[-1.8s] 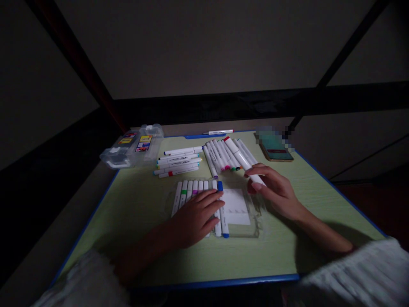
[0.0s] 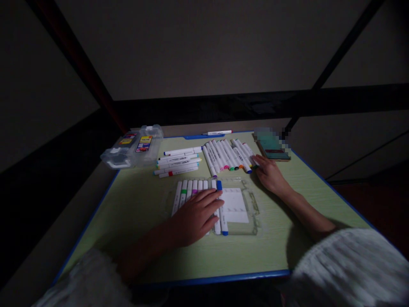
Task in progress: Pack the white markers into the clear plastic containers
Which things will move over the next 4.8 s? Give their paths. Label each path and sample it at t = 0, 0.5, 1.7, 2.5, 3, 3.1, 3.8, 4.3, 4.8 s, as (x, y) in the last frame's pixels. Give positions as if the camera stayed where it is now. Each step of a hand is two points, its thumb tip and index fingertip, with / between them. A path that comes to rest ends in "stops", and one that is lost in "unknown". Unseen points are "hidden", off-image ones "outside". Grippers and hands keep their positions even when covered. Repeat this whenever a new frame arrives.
white marker with red band: (178, 172) (178, 172) (180, 172) (212, 184) (215, 190) (217, 186) (216, 180) (214, 187) (216, 195)
left hand: (217, 219)/(225, 205) (184, 174)/(187, 170) (175, 174)/(175, 175) (202, 187)/(204, 187) (207, 193)/(209, 191) (206, 192)/(208, 189) (195, 177)/(187, 173) (197, 178)/(191, 175) (202, 183)/(200, 174)
right hand: (258, 169)/(250, 158) (253, 167)/(250, 157) (252, 169)/(247, 163) (241, 189)/(235, 179) (241, 190)/(235, 188) (242, 188)/(237, 185) (240, 191)/(237, 188) (237, 205)/(229, 200) (232, 221)/(226, 217)

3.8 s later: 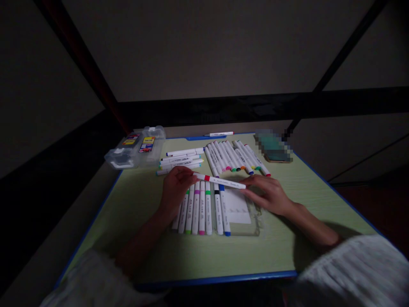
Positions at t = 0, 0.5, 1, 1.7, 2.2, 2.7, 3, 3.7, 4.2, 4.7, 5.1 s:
white marker with red band: (219, 181) (217, 187) (219, 195) (221, 199) (226, 196) (231, 206) stops
left hand: (198, 177)/(190, 173) (200, 178)/(193, 176) (205, 183)/(203, 174) (209, 191)/(211, 176) (216, 180)/(221, 180) (221, 186)/(227, 183) (219, 186)/(231, 183) (218, 187)/(231, 184) stops
right hand: (243, 192)/(239, 189) (239, 206)/(231, 201) (235, 221)/(229, 217) (233, 229)/(225, 225) (235, 229)/(237, 231) (239, 226)/(237, 229) (239, 222)/(235, 224) (244, 222)/(232, 224) stops

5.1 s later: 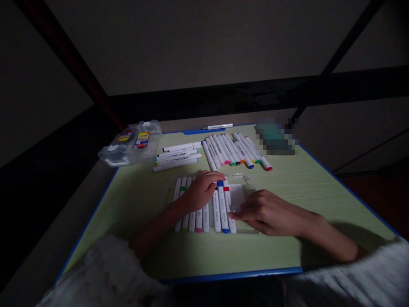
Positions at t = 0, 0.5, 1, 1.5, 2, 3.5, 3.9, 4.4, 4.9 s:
white marker with turquoise ends: (176, 165) (176, 165) (181, 163) (178, 164) (178, 165) (218, 183) (219, 176) (217, 175) (217, 182)
left hand: (215, 183)/(227, 182) (216, 185)/(228, 184) (183, 166)/(186, 163) (175, 167)/(176, 164) (176, 168)/(178, 165) (210, 183)/(211, 177) (203, 177)/(200, 168) (199, 169)/(193, 161) (203, 173)/(199, 163)
right hand: (242, 218)/(229, 222) (242, 218)/(229, 220) (244, 208)/(233, 206) (244, 205)/(235, 203) (243, 204)/(236, 202) (241, 190)/(236, 185) (246, 182)/(242, 177) (241, 188)/(239, 182) (237, 211)/(229, 202)

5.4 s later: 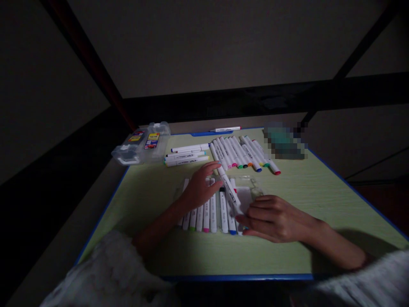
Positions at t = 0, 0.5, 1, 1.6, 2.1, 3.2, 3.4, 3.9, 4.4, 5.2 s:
white marker with turquoise ends: (231, 192) (240, 207) (240, 207) (242, 207) (242, 207) (259, 157) (257, 153) stops
left hand: (220, 183)/(223, 168) (228, 193)/(235, 177) (228, 194)/(237, 176) (230, 193)/(241, 180) (229, 194)/(240, 181) (227, 193)/(235, 180) (227, 194)/(235, 182) (228, 194)/(236, 185) (223, 190)/(232, 183) (181, 166)/(181, 163)
right hand: (244, 233)/(237, 220) (245, 250)/(240, 231) (245, 248)/(243, 230) (246, 249)/(246, 232) (245, 250)/(248, 233) (261, 183)/(251, 171) (261, 172)/(252, 163) (261, 168)/(256, 159) (260, 169)/(257, 158) (261, 167)/(258, 157)

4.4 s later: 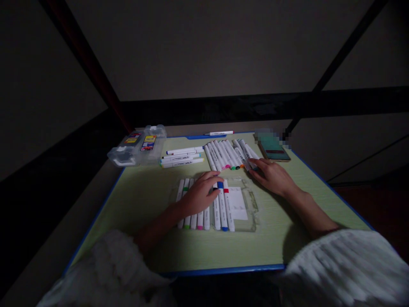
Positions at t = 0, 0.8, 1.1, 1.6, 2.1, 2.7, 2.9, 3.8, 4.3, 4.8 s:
white marker with yellow ends: (183, 163) (183, 163) (184, 164) (202, 160) (224, 180) (220, 179) (222, 183) (234, 201) stops
left hand: (217, 190)/(225, 183) (176, 167)/(177, 165) (177, 167)/(178, 166) (191, 164)/(191, 163) (209, 182)/(211, 181) (206, 174)/(203, 170) (208, 174)/(202, 165) (226, 185)/(229, 172) (222, 182)/(234, 178) (222, 183)/(235, 179)
right hand: (251, 170)/(248, 160) (251, 169)/(249, 160) (253, 167)/(250, 159) (250, 170)/(246, 162) (243, 185)/(238, 177) (243, 194)/(233, 188) (241, 206)/(232, 198) (238, 242)/(238, 231) (238, 242)/(239, 231) (238, 243)/(242, 232)

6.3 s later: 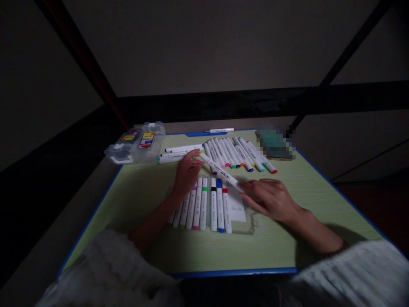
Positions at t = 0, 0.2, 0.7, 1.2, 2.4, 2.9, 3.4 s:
white marker with yellow ends: (222, 172) (223, 169) (235, 154) (241, 154) stops
white marker with pale ends: (173, 159) (173, 159) (173, 159) (173, 159) (173, 159) (178, 162) (203, 159)
left hand: (199, 166)/(201, 152) (198, 164)/(201, 153) (184, 156)/(186, 149) (176, 155)/(178, 152) (174, 157)/(178, 155) (176, 163)/(177, 162) (199, 164)/(199, 162)
right hand: (242, 196)/(239, 190) (245, 187)/(245, 185) (253, 173)/(254, 172) (251, 168)/(253, 170) (246, 168)/(249, 169) (247, 167)/(249, 168) (245, 170)/(245, 168)

